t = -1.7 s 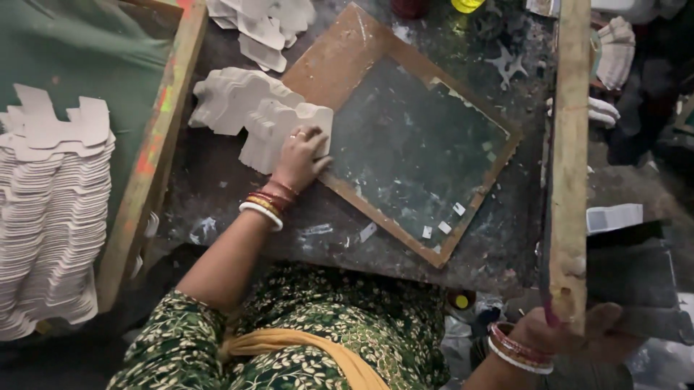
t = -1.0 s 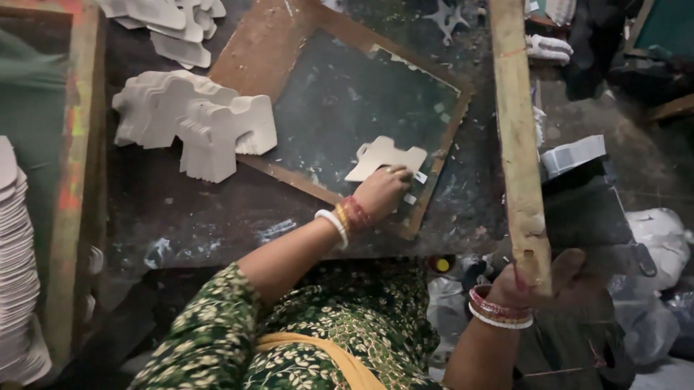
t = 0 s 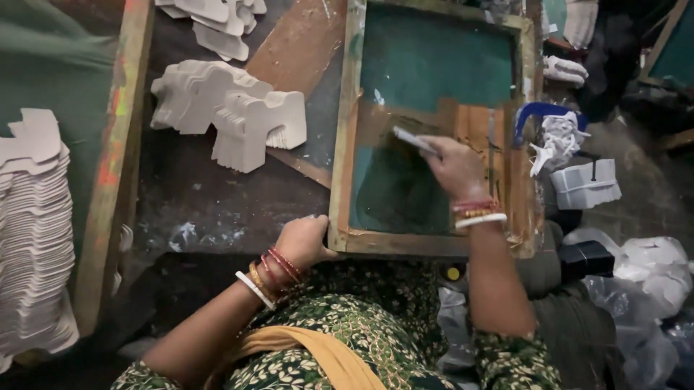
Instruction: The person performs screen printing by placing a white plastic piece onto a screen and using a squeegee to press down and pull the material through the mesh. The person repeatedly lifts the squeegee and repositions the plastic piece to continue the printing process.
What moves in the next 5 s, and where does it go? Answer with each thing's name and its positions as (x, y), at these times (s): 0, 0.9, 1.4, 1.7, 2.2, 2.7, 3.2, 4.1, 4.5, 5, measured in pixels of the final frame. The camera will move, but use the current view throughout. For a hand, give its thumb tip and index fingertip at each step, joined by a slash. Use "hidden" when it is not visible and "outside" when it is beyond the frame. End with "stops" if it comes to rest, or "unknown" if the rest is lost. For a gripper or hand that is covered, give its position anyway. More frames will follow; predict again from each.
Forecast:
wooden screen printing frame with green mesh: (436, 128) (514, 102) (554, 109) (550, 118) (555, 138) (545, 128) (443, 122) (475, 111) (591, 158) (582, 190)
flat squeegee with pale grip: (416, 142) (567, 215) (628, 229) (622, 235) (620, 245) (610, 227) (402, 194) (471, 204) hidden hidden
white die-cut piece: hidden hidden (262, 114) (320, 149) (411, 164) (399, 172) stops
left hand: (337, 255)/(322, 230) (372, 155)/(365, 154) (300, 140)/(292, 115) (336, 179)/(336, 170) (414, 211)/(428, 192) (407, 209)/(418, 201) (351, 225)/(341, 224) (381, 311)/(409, 252) (371, 271)/(358, 265) (362, 284)/(351, 281)
right hand: (423, 149)/(420, 137) (546, 245)/(569, 240) (570, 264)/(608, 262) (569, 264)/(607, 271) (568, 266)/(609, 277) (584, 263)/(618, 255) (419, 206)/(418, 190) (487, 244)/(490, 231) (626, 281)/(654, 301) (585, 309)/(634, 338)

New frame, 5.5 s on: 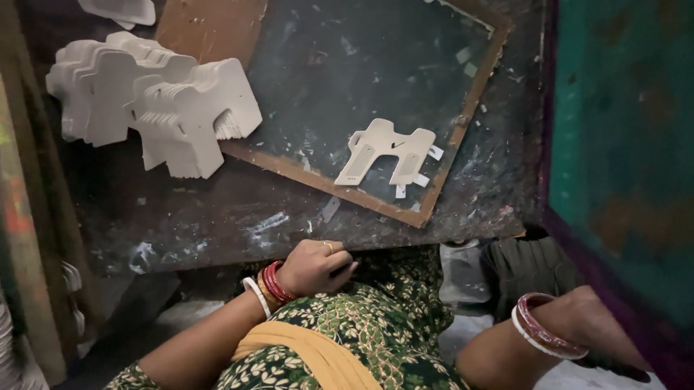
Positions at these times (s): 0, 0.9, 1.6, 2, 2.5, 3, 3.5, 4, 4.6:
wooden screen printing frame with green mesh: (634, 135) (676, 54) (677, 27) (679, 67) (647, 46) (439, 40) (437, 42) (434, 47) (524, 5)
flat squeegee with pale grip: hidden hidden hidden hidden outside (478, 141) (390, 83) (384, 186) (568, 184)
white die-cut piece: (388, 146) (395, 118) outside outside outside outside hidden hidden hidden
white die-cut piece: hidden hidden (233, 69) (404, 82) (397, 114) hidden hidden hidden (402, 114)
left hand: (354, 267)/(338, 266) (359, 89)/(358, 87) (279, 93)/(275, 81) (418, 121)/(431, 106) (404, 163)/(415, 142) (333, 225)/(306, 202) (327, 227)/(306, 198) (327, 229)/(305, 202) (367, 87)/(362, 78)
right hand: (638, 322)/(693, 336) (675, 267)/outside (645, 254)/outside (683, 289)/outside (643, 253)/(682, 235) (493, 163)/(493, 145) (403, 93)/(396, 75) (397, 207)/(376, 189) (550, 211)/(548, 197)

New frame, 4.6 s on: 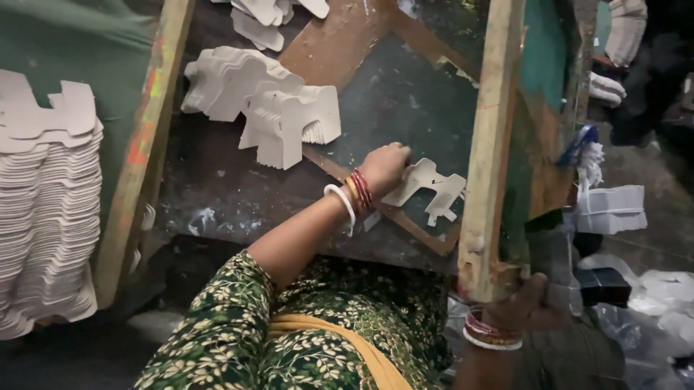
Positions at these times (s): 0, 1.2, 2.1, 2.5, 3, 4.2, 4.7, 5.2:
wooden screen printing frame with green mesh: (520, 130) (560, 162) (527, 144) (464, 142) (461, 139) (564, 145) (562, 159) (514, 144)
flat squeegee with pale grip: (551, 255) (613, 279) (574, 244) (422, 178) (406, 234) (620, 274) (618, 269) (561, 239)
white die-cut piece: (429, 184) (311, 4) (311, 4) (311, 4) hidden hidden hidden hidden
white die-cut piece: hidden (436, 182) (310, 1) stops
white die-cut piece: hidden hidden hidden hidden hidden (331, 138) (426, 174) (418, 180)
left hand: (404, 163)/(400, 157) (433, 236)/(444, 216) (418, 254)/(425, 246) (353, 259)/(335, 237) (353, 260)/(337, 237) (342, 155)/(343, 143) (433, 211)/(444, 201) (418, 246)/(435, 223)
right hand: (538, 271)/(536, 266) (601, 301)/(635, 309) (560, 269)/(582, 264) (433, 187)/(426, 178) (414, 245)/(401, 232) (610, 289)/(627, 283) (611, 287)/(626, 284) (534, 261)/(544, 266)

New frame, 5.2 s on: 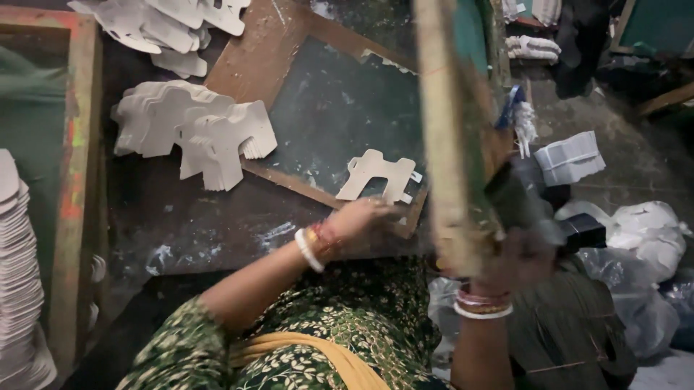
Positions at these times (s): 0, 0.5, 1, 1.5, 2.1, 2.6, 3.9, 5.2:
wooden screen printing frame with green mesh: (464, 119) (409, 126) (411, 118) (506, 104) (527, 107) (517, 124) (401, 122) (512, 109)
flat squeegee with pale grip: (526, 204) (386, 142) (383, 216) (579, 215) (609, 216) (589, 225) (367, 215) (591, 224)
white die-cut piece: (378, 172) (381, 173) (384, 173) (387, 173) (223, 15) (223, 15) hidden hidden
white die-cut piece: hidden hidden hidden hidden (284, 152) (381, 167) hidden (223, 19)
left hand: (390, 238)/(402, 211) (323, 260)/(308, 241) (325, 272)/(322, 252) (364, 157)/(359, 154) (309, 167)/(310, 160) (396, 214)/(403, 197) (319, 260)/(305, 239) (304, 169)/(304, 166)
right hand: (504, 231)/(515, 233) (396, 156)/(388, 142) (393, 236)/(390, 218) (567, 241)/(579, 226) (555, 246)/(590, 252) (558, 258)/(594, 247) (376, 230)/(361, 219) (538, 260)/(575, 253)

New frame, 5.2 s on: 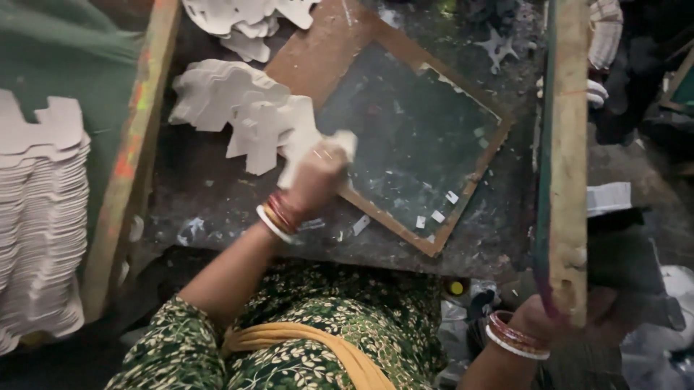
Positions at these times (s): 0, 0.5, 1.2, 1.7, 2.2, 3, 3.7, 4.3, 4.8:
wooden screen printing frame with green mesh: (564, 141) (557, 156) (463, 136) (450, 135) (503, 135) (543, 151) (544, 149) (481, 134) (458, 134)
flat squeegee with pale grip: (631, 269) (618, 263) (415, 213) (405, 203) (521, 234) (601, 265) (608, 255) (458, 220) (398, 215)
white die-cut piece: (319, 152) (416, 176) hidden hidden outside stops
white die-cut piece: hidden hidden hidden hidden hidden (275, 126) (405, 181) hidden hidden
left hand: (338, 168)/(338, 165) (424, 209)/(432, 205) (365, 241)/(358, 234) (343, 259)/(331, 237) (380, 228)/(398, 214) (310, 147)/(310, 141) (417, 215)/(429, 210) (361, 198)/(379, 212) (347, 251)/(332, 228)
right hand: (568, 296)/(609, 296) (598, 295)/(631, 289) (426, 232)/(426, 215) (415, 220)/(401, 206) (519, 261)/(523, 256) (595, 294)/(621, 282) (595, 290)/(611, 275) (468, 244)/(472, 227) (409, 220)/(412, 211)

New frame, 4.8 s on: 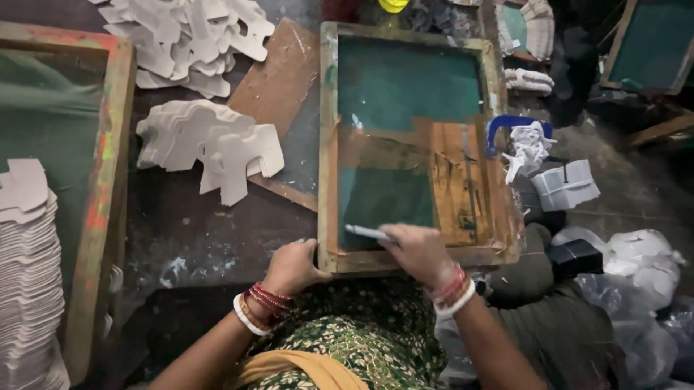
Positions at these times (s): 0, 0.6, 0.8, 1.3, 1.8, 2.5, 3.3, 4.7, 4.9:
wooden screen printing frame with green mesh: (414, 149) (410, 152) (412, 149) (470, 127) (496, 129) (498, 154) (411, 148) (511, 130) (507, 132)
flat squeegee with pale grip: (371, 233) (377, 242) (385, 244) (541, 229) (571, 243) (568, 239) (382, 188) (590, 233) (586, 233)
white die-cut piece: hidden hidden hidden (393, 194) (249, 49) (249, 49) (249, 49) hidden hidden
white die-cut piece: hidden hidden hidden hidden (246, 165) (386, 198) hidden (246, 54) (241, 48)
left hand: (330, 275)/(313, 255) (329, 288)/(313, 263) (338, 288)/(319, 266) (364, 182)/(362, 177) (284, 175)/(282, 167) (398, 229)/(407, 223) (333, 280)/(311, 261) (294, 150)/(280, 139) (277, 171)/(272, 162)
right hand: (382, 236)/(384, 227) (382, 248)/(374, 240) (398, 263)/(391, 249) (518, 250)/(532, 254) (537, 278)/(566, 268) (562, 273)/(582, 256) (389, 194)/(389, 185) (548, 265)/(580, 266) (541, 263)/(573, 263)

